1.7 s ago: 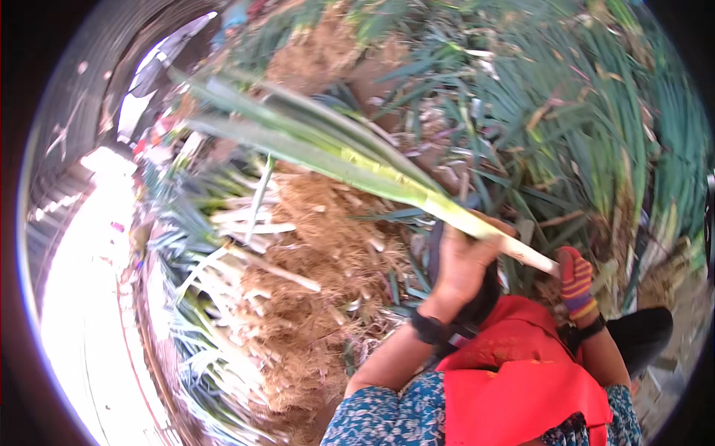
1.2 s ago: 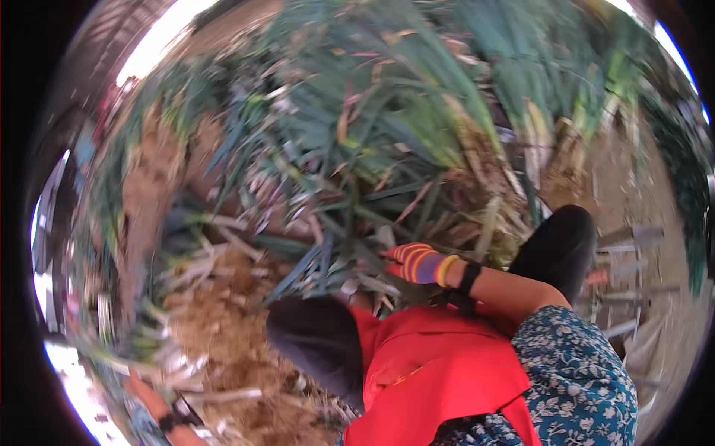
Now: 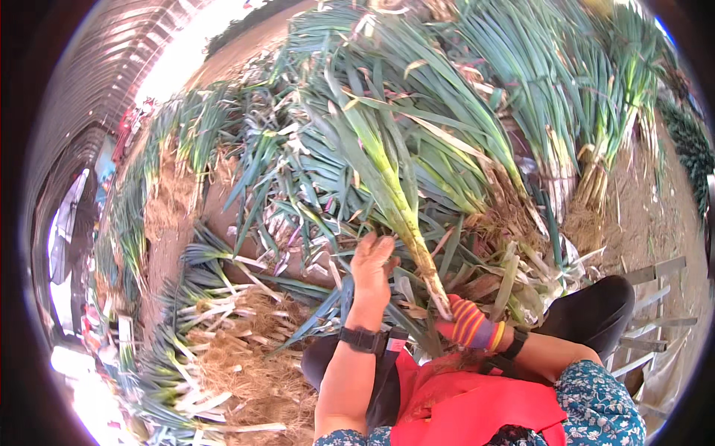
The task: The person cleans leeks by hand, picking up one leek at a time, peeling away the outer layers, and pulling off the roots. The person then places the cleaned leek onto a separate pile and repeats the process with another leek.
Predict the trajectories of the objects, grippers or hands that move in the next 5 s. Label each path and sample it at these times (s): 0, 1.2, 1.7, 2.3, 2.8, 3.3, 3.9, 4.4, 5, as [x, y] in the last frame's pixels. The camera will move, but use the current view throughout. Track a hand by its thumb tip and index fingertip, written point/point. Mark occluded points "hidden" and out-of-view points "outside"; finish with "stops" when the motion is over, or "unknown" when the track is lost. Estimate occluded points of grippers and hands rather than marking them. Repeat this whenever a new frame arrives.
leek with white stalk and green leaves: [391, 192] [324, 264] [304, 283] [323, 256] [327, 225] [310, 293] [310, 296] [313, 300] [303, 303]
left hand: [388, 243]/[380, 233] [347, 285]/[345, 265] [311, 283]/[306, 271] [325, 280]/[323, 267] [395, 306]/[389, 301] [330, 295]/[333, 286] [329, 297]/[336, 292] [334, 301]/[337, 299] [316, 298]/[321, 291]
right hand: [434, 326]/[435, 301] [381, 297]/[379, 264] [458, 294]/[452, 279] [422, 328]/[426, 306] [434, 298]/[436, 275] [380, 316]/[377, 286] [392, 312]/[388, 311] [408, 321]/[407, 316] [483, 304]/[483, 293]

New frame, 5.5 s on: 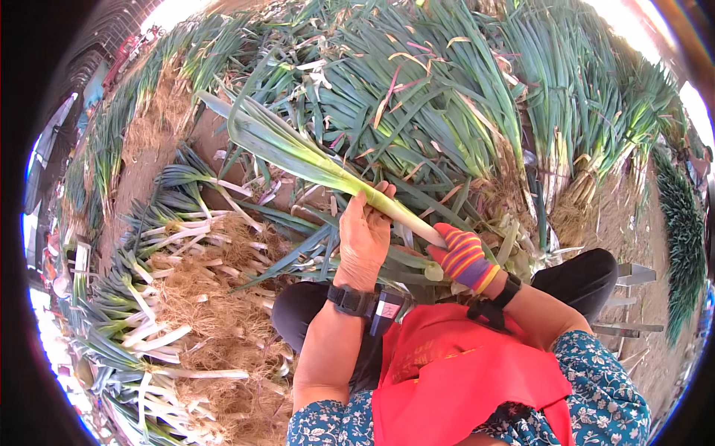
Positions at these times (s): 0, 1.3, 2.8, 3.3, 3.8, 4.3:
leek with white stalk and green leaves: [349, 184] [362, 197] [315, 218] [291, 247] [268, 260] [274, 260]
left hand: [357, 193]/[375, 185] [356, 182]/[380, 197] [284, 182]/[294, 193] [252, 214]/[263, 229] [230, 231]/[241, 248] [238, 226]/[245, 241]
right hand: [430, 248]/[435, 232] [406, 231]/[406, 233] [442, 283]/[422, 266] [480, 293]/[464, 281] [475, 274]/[470, 241] [440, 283]/[439, 270]

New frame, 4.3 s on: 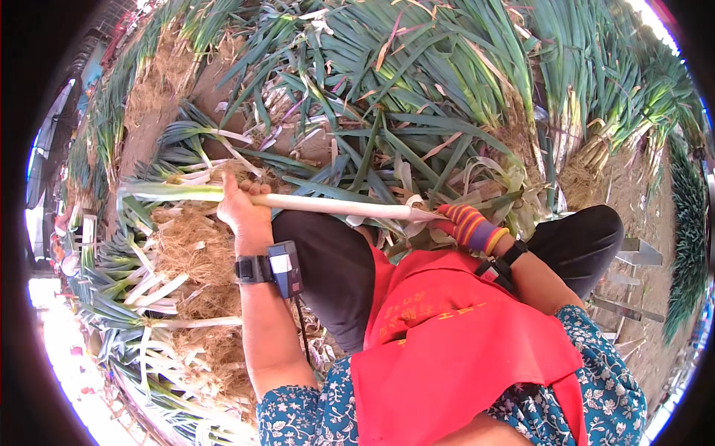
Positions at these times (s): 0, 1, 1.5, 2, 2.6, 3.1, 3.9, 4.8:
leek with white stalk and green leaves: [263, 200] [178, 232] hidden hidden hidden hidden hidden hidden
thick leek with fanned green leaves: hidden hidden hidden [505, 55] [445, 62] [367, 72] [333, 102] [298, 102]
left hand: [227, 168]/[235, 182] [180, 207]/[191, 213] [154, 181]/[153, 171] [418, 126]/[417, 126] [444, 107]/[440, 109] [385, 81]/[395, 83] [346, 111]/[344, 102] [307, 106]/[301, 98]
right hand: [437, 228]/[436, 215] [446, 212]/[448, 210] [438, 216]/[434, 203] [508, 132]/[522, 128] [437, 161]/[433, 146] [427, 212]/[424, 185] [346, 113]/[359, 86] [430, 171]/[435, 129]

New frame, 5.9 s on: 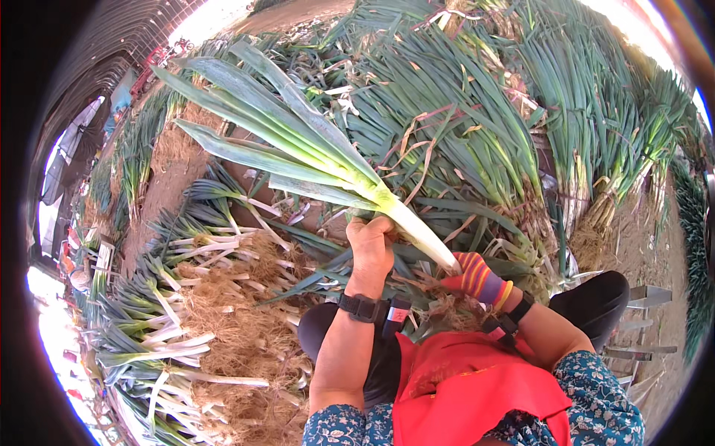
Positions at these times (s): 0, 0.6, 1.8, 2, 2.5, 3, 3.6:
thick leek with fanned green leaves: [374, 195] [376, 181] [358, 212] [361, 209] [332, 222] [339, 271] [334, 346]
left hand: [388, 222]/[388, 209] [389, 218]/[384, 209] [340, 211]/[337, 200] [393, 224]/[391, 217] [355, 215]/[354, 221] [371, 260]/[364, 265] [365, 328]/[355, 326]
right hand: [441, 284]/[439, 268] [444, 273]/[444, 262] [441, 296]/[439, 276] [430, 292]/[430, 268] [435, 268]/[432, 272] [497, 285]/[500, 280] [487, 278]/[486, 276]

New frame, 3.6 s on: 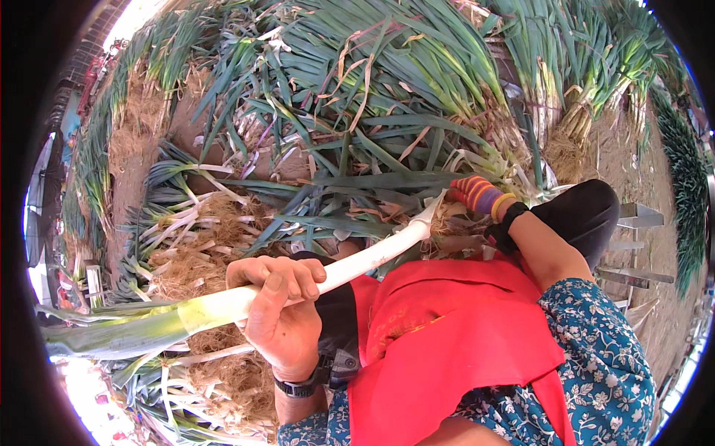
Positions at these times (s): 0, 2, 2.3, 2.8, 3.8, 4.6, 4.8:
thick leek with fanned green leaves: [240, 303] [235, 249] [236, 249] [223, 223] hidden hidden hidden
leek with broad green leaves: hidden hidden hidden hidden hidden [463, 73] [424, 90]
left hand: [272, 276]/[263, 274] [216, 232]/[226, 234] [252, 225]/[274, 231] [278, 209]/[293, 224] [274, 186]/[275, 181] [404, 158]/[405, 161] [408, 126]/[402, 123]
right hand: [452, 193]/[451, 191] [405, 231]/[393, 197] [387, 243]/[374, 239] [395, 264]/[397, 250] [442, 144]/[445, 136] [478, 125]/[486, 125] [438, 156]/[443, 151]

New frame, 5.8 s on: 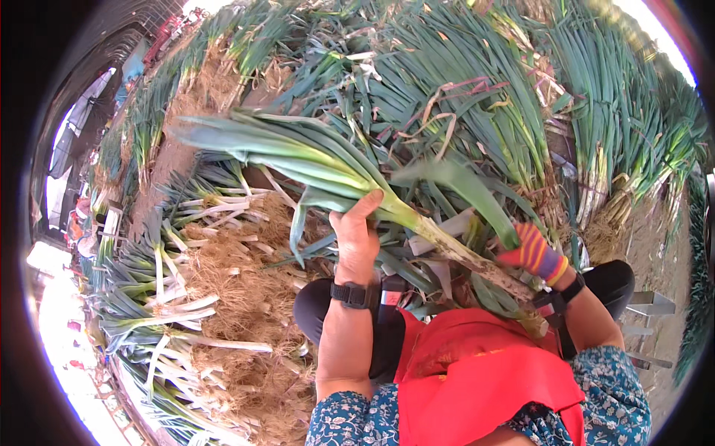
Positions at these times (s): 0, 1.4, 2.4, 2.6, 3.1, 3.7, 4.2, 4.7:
leek with broad green leaves: [374, 201] [405, 125] [466, 100] [440, 119] [374, 217] [373, 260] [351, 262] [351, 277]
left hand: [378, 195]/[367, 179] [407, 219]/[388, 195] [470, 309]/[467, 300] [439, 225]/[440, 210] [398, 217]/[399, 195] [401, 277]/[394, 240] [387, 287]/[370, 245] [364, 293]/[347, 256]
right hand: [501, 253]/[507, 235] [501, 292]/[494, 286] [503, 230]/[504, 221] [501, 247]/[504, 235] [456, 255]/[459, 203] [503, 226]/[505, 219] [456, 260]/[453, 229] [479, 246]/[475, 218]

